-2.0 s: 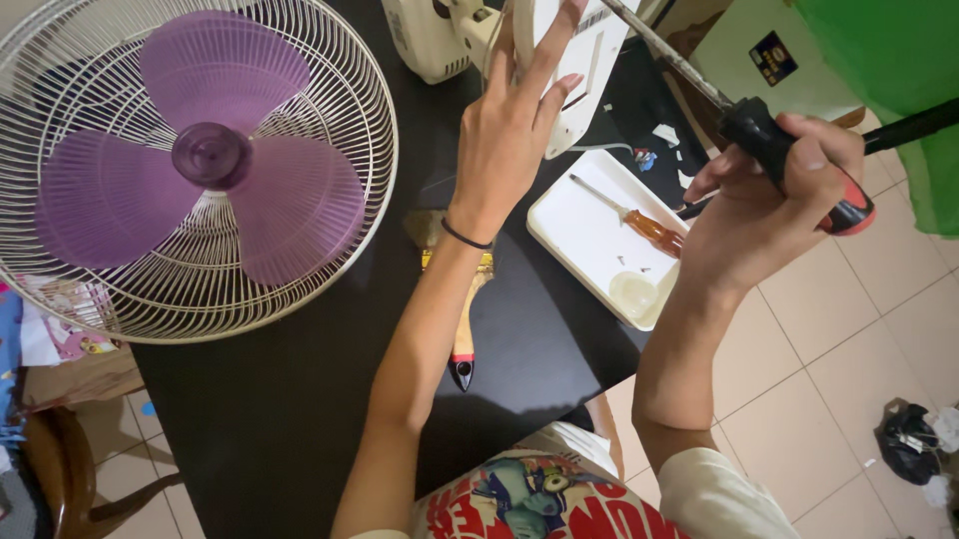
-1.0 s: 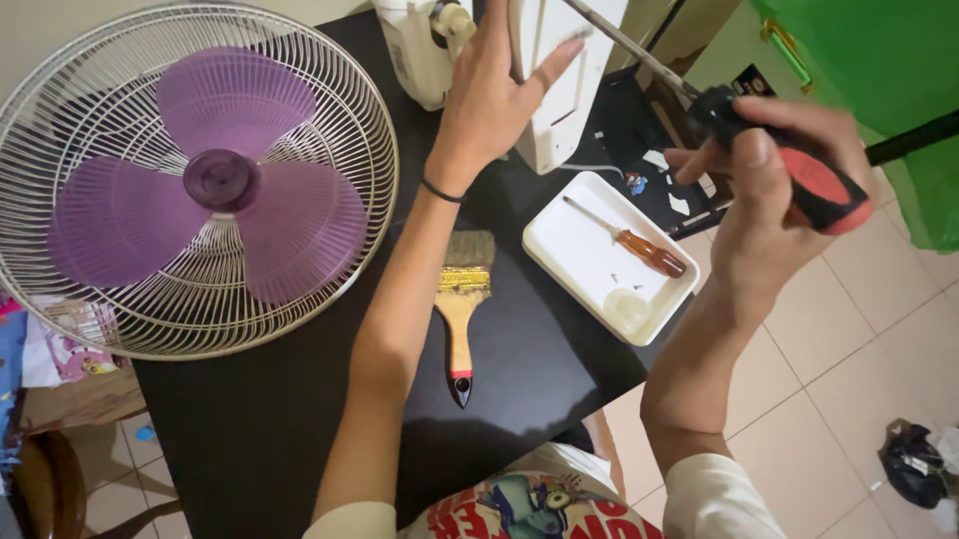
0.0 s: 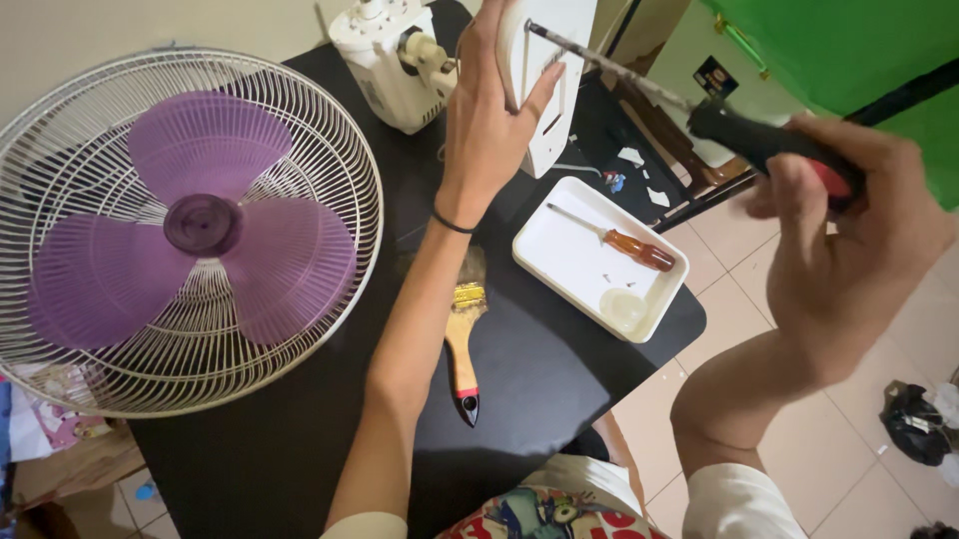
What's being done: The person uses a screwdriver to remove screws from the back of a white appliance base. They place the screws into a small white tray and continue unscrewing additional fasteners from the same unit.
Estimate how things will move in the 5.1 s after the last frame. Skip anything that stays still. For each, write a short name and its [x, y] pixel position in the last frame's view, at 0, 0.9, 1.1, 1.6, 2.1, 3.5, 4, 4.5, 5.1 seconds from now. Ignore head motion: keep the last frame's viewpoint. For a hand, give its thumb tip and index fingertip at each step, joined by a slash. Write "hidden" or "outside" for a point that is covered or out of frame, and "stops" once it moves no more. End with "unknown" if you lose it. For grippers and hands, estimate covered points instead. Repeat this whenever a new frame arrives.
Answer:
black and red screwdriver: [704, 117] [730, 98] [709, 95] [689, 77] [678, 81] [676, 61] [659, 63] [653, 65] [661, 71]
white fan base with motor: [520, 75] [538, 58] [528, 49] [515, 33] [506, 30] [500, 29] [491, 27] [486, 29] [495, 30]
small metal screw: [529, 25] [556, 20] [541, 11] outside outside outside outside outside outside
left hand: [559, 67]/outside [573, 76]/outside [567, 73]/outside [557, 51]/outside [553, 48]/outside [548, 40]/outside [539, 37]/outside [535, 40]/outside [543, 41]/outside
right hand: [784, 149]/[809, 136] [821, 135]/[847, 113] [821, 108]/[796, 120] [767, 121]/[814, 89] [757, 132]/[825, 85] [776, 85]/[793, 68] [748, 113]/[790, 66] [739, 114]/[776, 69] [748, 124]/[796, 73]

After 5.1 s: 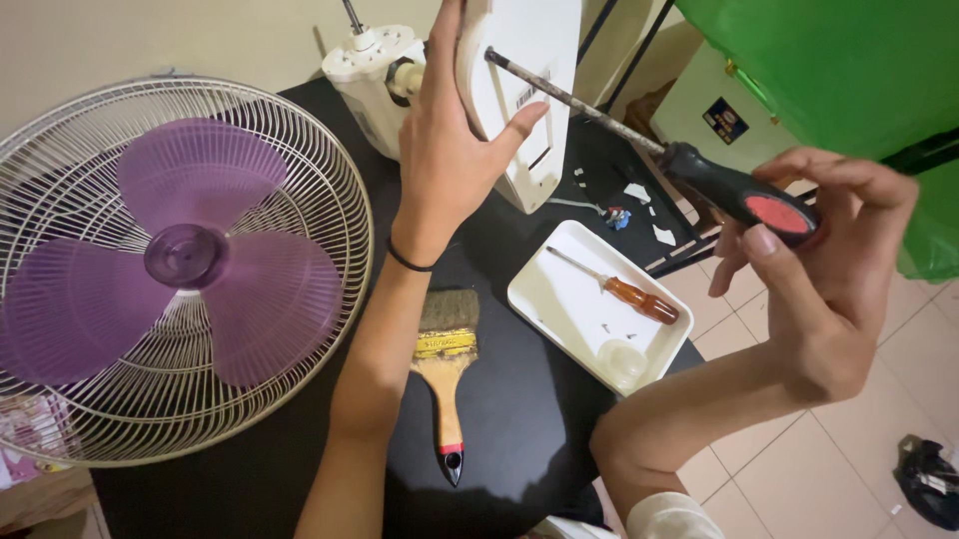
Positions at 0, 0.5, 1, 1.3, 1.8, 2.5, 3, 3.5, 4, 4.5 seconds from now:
black and red screwdriver: [671, 157] [657, 140] [692, 165] [711, 188] [733, 177] [730, 176] [731, 175] [728, 178] [710, 174] [702, 172]
white fan base with motor: [494, 99] [476, 94] [504, 106] [533, 108] [541, 109] [540, 107] [538, 111] [536, 109] [522, 110] [521, 108]
small metal screw: [489, 54] [470, 48] [514, 69] [546, 82] [559, 91] [558, 85] [556, 88] [554, 88] [537, 83] [536, 84]
left hand: [546, 109]/[456, 4] [530, 101]/[435, 2] [556, 121]/[479, 12] [576, 129]/[509, 22] [582, 133]/[521, 26] [578, 131]/[520, 24] [580, 134]/[518, 25] [577, 131]/[516, 24] [567, 132]/[499, 24] [561, 130]/[508, 33]
right hand: [766, 223]/[822, 175] [745, 191]/[784, 146] [793, 196]/[796, 193] [801, 259]/[855, 237] [879, 225]/[867, 207] [868, 227]/[859, 209] [828, 253]/[884, 210] [859, 192]/[856, 210] [801, 248]/[869, 202] [810, 198]/[820, 185]

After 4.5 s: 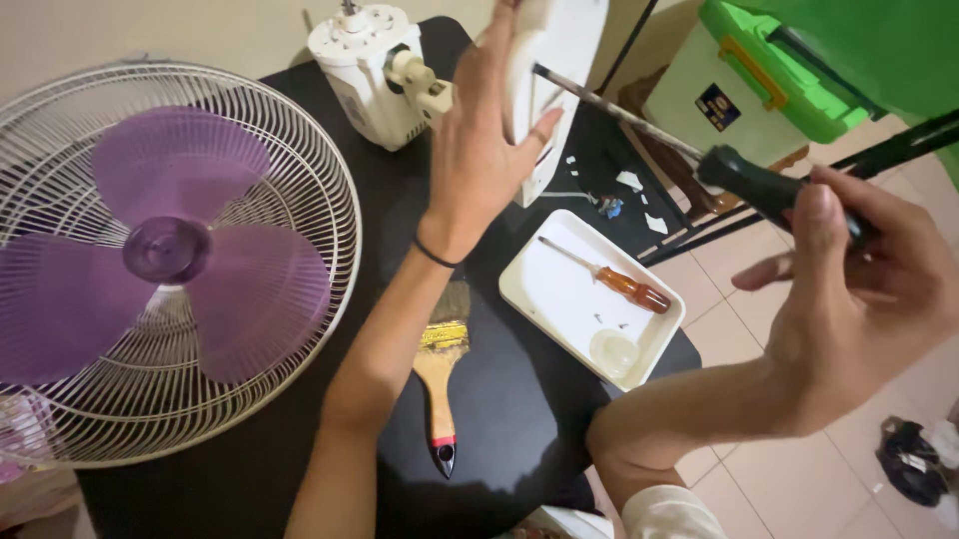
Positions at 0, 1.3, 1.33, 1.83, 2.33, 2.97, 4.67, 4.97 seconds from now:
black and red screwdriver: [710, 163] [681, 196] [681, 197] [670, 187] [667, 146] [694, 136] [721, 301] [740, 257]
white fan base with motor: [520, 93] [520, 96] [519, 96] [499, 96] [474, 87] [470, 89] hidden [506, 127]
small metal screw: [536, 67] [533, 72] [535, 71] [514, 62] [467, 38] hidden hidden hidden
small metal screw: [596, 317] [596, 317] [596, 317] [596, 317] [596, 317] [596, 317] hidden [611, 199]
left hand: [561, 117]/[507, 11] [559, 101]/[509, 16] [559, 101]/[511, 16] [546, 99]/[490, 7] [523, 74]/outside [504, 81]/[445, 15] unknown
right hand: [825, 193]/[834, 178] [707, 242]/[743, 200] [708, 242]/[743, 199] [718, 235]/[772, 198] [753, 178]/[726, 151] [773, 144]/[745, 134] [777, 299]/[758, 302] [817, 270]/[781, 266]

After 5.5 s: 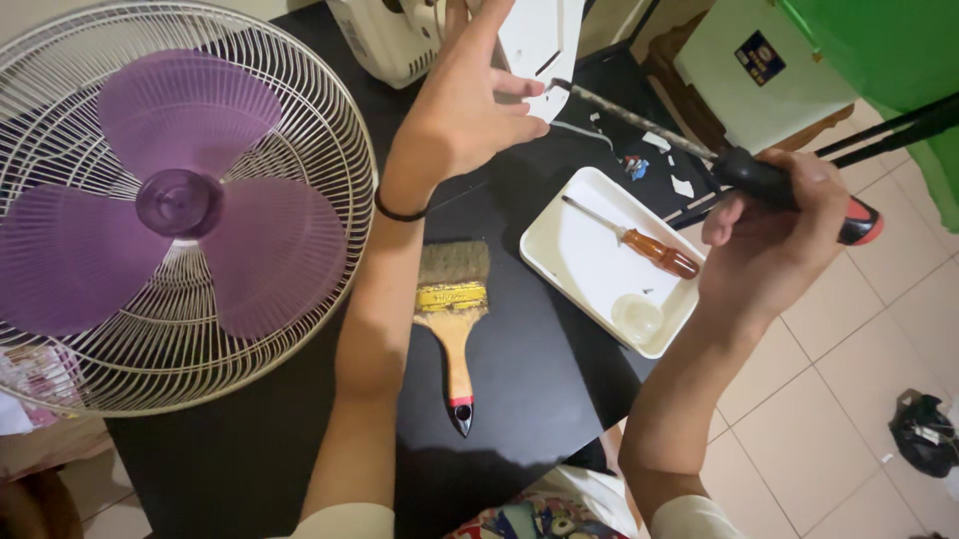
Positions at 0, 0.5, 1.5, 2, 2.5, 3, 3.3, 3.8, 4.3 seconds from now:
black and red screwdriver: [725, 163] [696, 172] [694, 163] [690, 153] [687, 156] [669, 164] [678, 171] [692, 164] [656, 154]
small metal screw: [553, 82] [532, 102] [521, 106] [516, 106] [513, 109] [501, 109] [498, 109] [519, 61] [502, 57]
left hand: [539, 130]/outside [532, 119]/outside [520, 120]/outside [516, 117]/outside [512, 123]/outside [506, 114]/outside [516, 133]/outside [510, 89]/outside [515, 87]/outside
right hand: [827, 177]/[785, 165] [781, 176]/[749, 174] [779, 157]/[745, 158] [778, 142]/[737, 148] [772, 147]/[741, 151] [732, 162]/[709, 166] [756, 177]/[730, 175] [775, 182]/[748, 178] [726, 172]/[701, 168]

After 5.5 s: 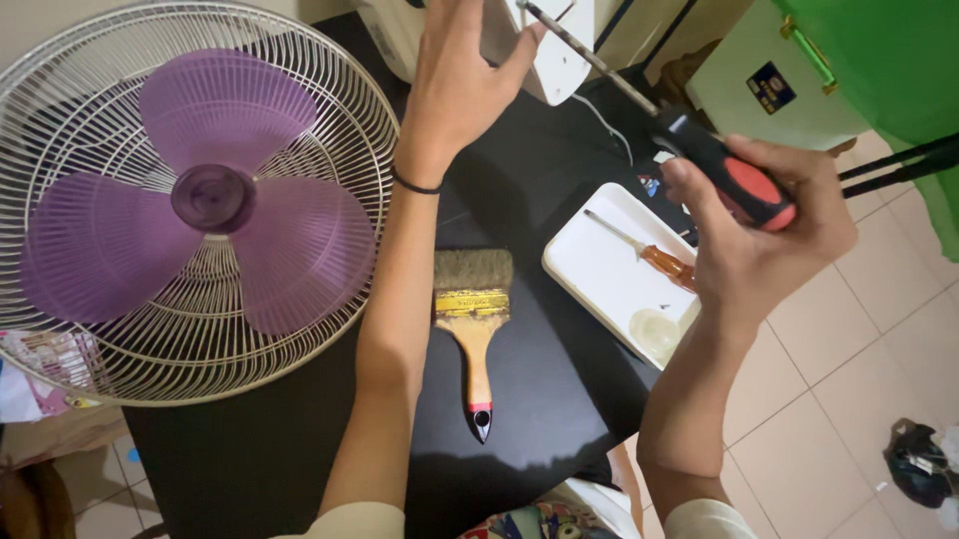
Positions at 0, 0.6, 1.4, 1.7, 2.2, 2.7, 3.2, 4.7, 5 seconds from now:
black and red screwdriver: [667, 123] [698, 120] [691, 104] [694, 104] [694, 104] [720, 96] [702, 106] [692, 100] [693, 105]
white fan base with motor: hidden [541, 31] [542, 34] [543, 30] [545, 12] [553, 8] [535, 3] stops
small metal screw: [523, 4] [542, 21] [554, 19] [553, 17] [547, 23] [560, 32] [542, 24] [540, 12] [544, 8]
right hand: [682, 143]/[743, 137] [716, 167]/[765, 134] [755, 159]/[778, 147] [783, 133]/[803, 126] [767, 147]/[776, 137] [821, 115]/[819, 117] [734, 147]/[771, 109] [765, 117]/[771, 125] [754, 164]/[778, 125]

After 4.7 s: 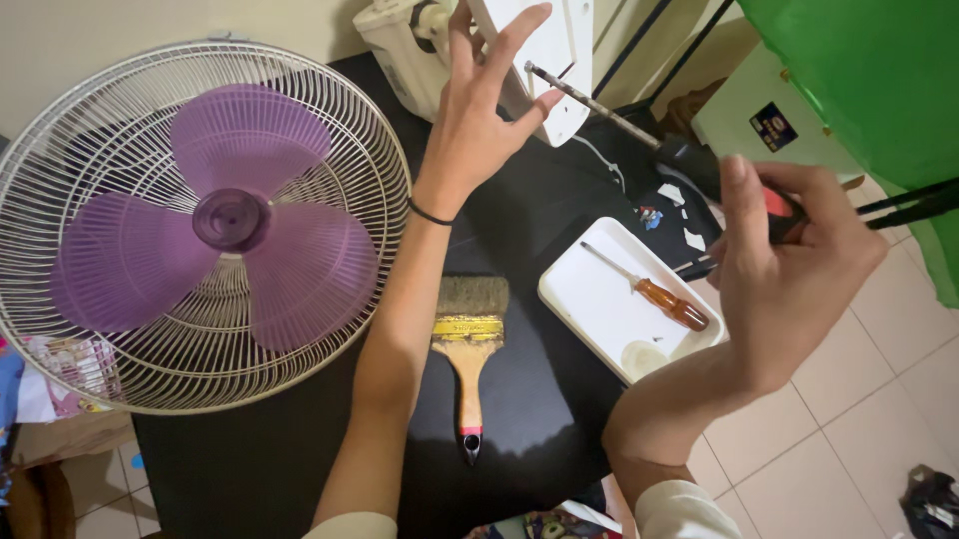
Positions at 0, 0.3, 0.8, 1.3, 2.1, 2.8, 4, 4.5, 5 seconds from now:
left hand: [557, 99]/[538, 19] [557, 98]/[538, 18] [553, 93]/[530, 13] [554, 96]/[531, 17] [558, 107]/[547, 28] [546, 98]/[526, 23] [548, 108]/[530, 25] [552, 107]/[539, 25] [547, 112]/[548, 40]
right hand: [737, 170]/[744, 177] [727, 213]/[751, 177] [763, 162]/[747, 157] [771, 150]/[767, 150] [755, 195]/[777, 163] [760, 175]/[779, 155] [753, 202]/[783, 159] [778, 168]/[795, 149] [776, 164]/[765, 172]

